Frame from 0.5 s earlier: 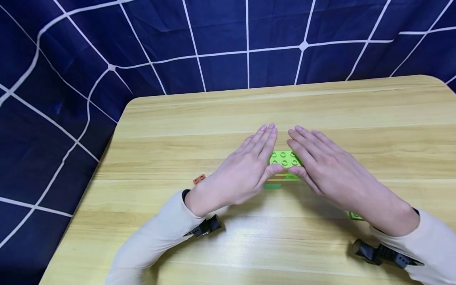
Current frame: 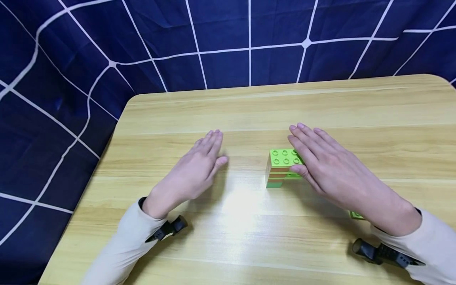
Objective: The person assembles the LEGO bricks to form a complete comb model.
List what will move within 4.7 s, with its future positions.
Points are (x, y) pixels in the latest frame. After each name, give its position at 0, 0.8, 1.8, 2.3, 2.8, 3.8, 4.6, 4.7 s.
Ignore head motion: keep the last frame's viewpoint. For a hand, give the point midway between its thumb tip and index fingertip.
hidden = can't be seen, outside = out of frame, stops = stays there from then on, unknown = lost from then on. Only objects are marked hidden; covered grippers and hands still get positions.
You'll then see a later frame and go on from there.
orange square LEGO brick: (202, 179) (203, 179) (208, 177) (226, 164) (244, 154) (267, 147) (283, 148) (284, 149)
left hand: (232, 146) (210, 178) (214, 184) (232, 171) (250, 159) (274, 149) (289, 151) (290, 152)

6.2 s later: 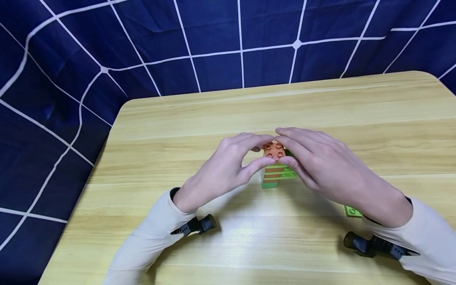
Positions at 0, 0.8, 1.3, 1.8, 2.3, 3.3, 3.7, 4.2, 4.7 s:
lime green 2x4 LEGO plate: (352, 210) (352, 210) (352, 210) (352, 210) (352, 210) (352, 210) (352, 210) (346, 196) (344, 180)

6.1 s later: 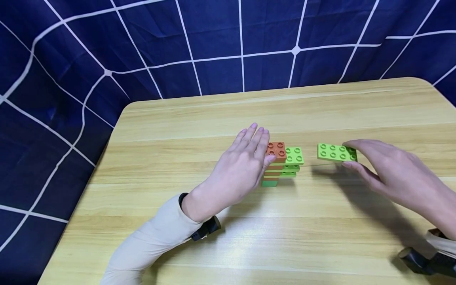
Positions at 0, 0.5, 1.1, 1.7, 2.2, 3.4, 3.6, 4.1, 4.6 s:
lime green 2x4 LEGO plate: (337, 153) (331, 144) (317, 139) (305, 139) (297, 139) (283, 145) (283, 144) (288, 144) (287, 145)
right hand: (352, 152) (345, 145) (332, 139) (318, 141) (312, 142) (301, 148) stops

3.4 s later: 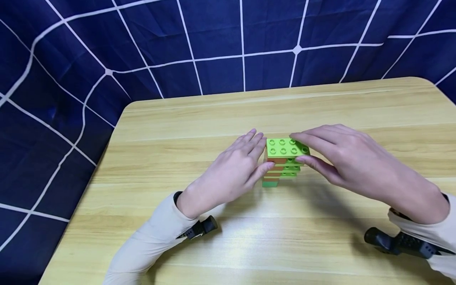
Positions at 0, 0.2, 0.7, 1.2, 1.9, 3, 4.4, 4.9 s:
right hand: (303, 148) (303, 147) (305, 147) (304, 147) (296, 140) (292, 142) stops

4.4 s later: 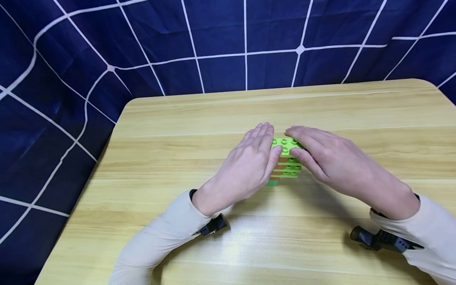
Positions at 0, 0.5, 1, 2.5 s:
orange square LEGO brick: (281, 160) (281, 158) (278, 139) (267, 154)
lime green 2x4 LEGO plate: (289, 146) (289, 145) (286, 127) (275, 148)
green and orange LEGO comb stack: (281, 170) (281, 171) (278, 162) (272, 185)
left hand: (284, 137) (284, 138) (284, 125) (274, 160)
right hand: (295, 142) (296, 144) (292, 154) (288, 167)

